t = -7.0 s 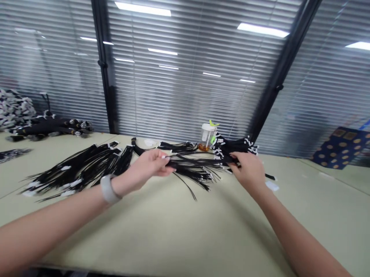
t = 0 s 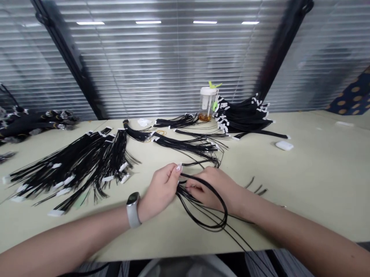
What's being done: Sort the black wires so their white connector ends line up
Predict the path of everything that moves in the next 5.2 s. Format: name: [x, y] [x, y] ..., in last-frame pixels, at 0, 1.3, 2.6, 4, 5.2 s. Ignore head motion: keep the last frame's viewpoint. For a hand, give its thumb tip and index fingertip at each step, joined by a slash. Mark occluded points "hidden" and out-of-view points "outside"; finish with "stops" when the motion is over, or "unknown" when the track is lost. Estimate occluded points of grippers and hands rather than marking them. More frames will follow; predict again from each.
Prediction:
right hand: [195, 185]/[200, 194] [200, 164]/[193, 159] [200, 165]/[199, 173] [194, 168]/[193, 172] [191, 171]/[192, 176]

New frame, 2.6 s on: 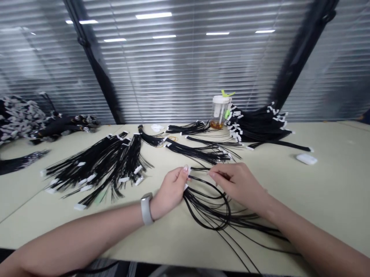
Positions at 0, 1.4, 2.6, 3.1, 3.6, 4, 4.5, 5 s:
black wire harness with white connectors: [209, 204] [212, 205] [208, 209] [203, 195] [206, 197] [209, 191] [204, 185] [203, 183]
left hand: [188, 167]/[188, 183] [193, 173]/[192, 185] [195, 176]/[190, 190] [187, 164]/[187, 177] [189, 166]/[188, 178] [190, 166]/[188, 179] [185, 162]/[186, 174] [185, 162]/[186, 174]
right hand: [212, 174]/[211, 182] [206, 176]/[205, 181] [203, 179]/[203, 184] [208, 186]/[228, 198] [203, 193]/[202, 201] [236, 153]/[232, 145] [230, 183]/[233, 188] [233, 160]/[232, 164]

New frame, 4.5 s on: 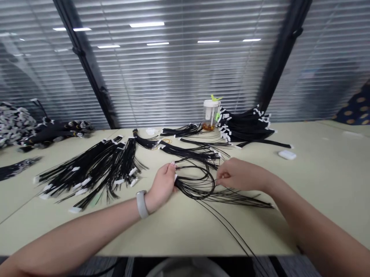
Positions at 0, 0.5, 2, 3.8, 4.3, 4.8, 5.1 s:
black wire harness with white connectors: [198, 184] [197, 183] [202, 199] [186, 177] [186, 177] [186, 177] [186, 180]
left hand: [177, 161]/[178, 173] [178, 161]/[178, 173] [183, 169]/[183, 179] unknown
right hand: [219, 179]/[222, 184] [222, 158]/[221, 162] [197, 170]/[199, 179] unknown

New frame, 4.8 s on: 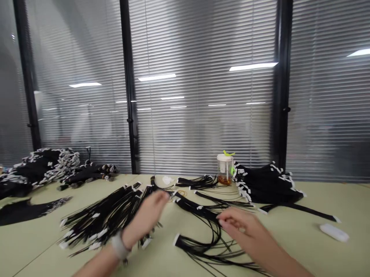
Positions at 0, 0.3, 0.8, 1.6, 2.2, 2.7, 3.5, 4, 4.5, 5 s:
black wire harness with white connectors: [201, 248] [202, 252] [202, 251] [203, 261] [206, 268] [205, 265] [211, 273] [209, 273] [211, 270] outside
left hand: [163, 195]/[167, 199] [190, 250]/[187, 245] [187, 231]/[181, 244] [186, 217]/[186, 232] [182, 218]/[186, 232] [182, 219]/[186, 232] [185, 224]/[189, 237] [189, 225]/[190, 238] [190, 226]/[189, 244] [189, 230]/[189, 253]

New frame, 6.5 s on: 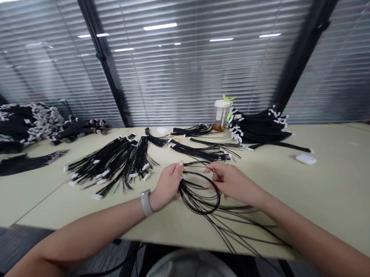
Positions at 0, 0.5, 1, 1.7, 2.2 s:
right hand: [205, 183]/[205, 176] [207, 183]/[224, 193] [205, 192]/[215, 205] [195, 191]/[197, 202] [203, 195]/[205, 198]

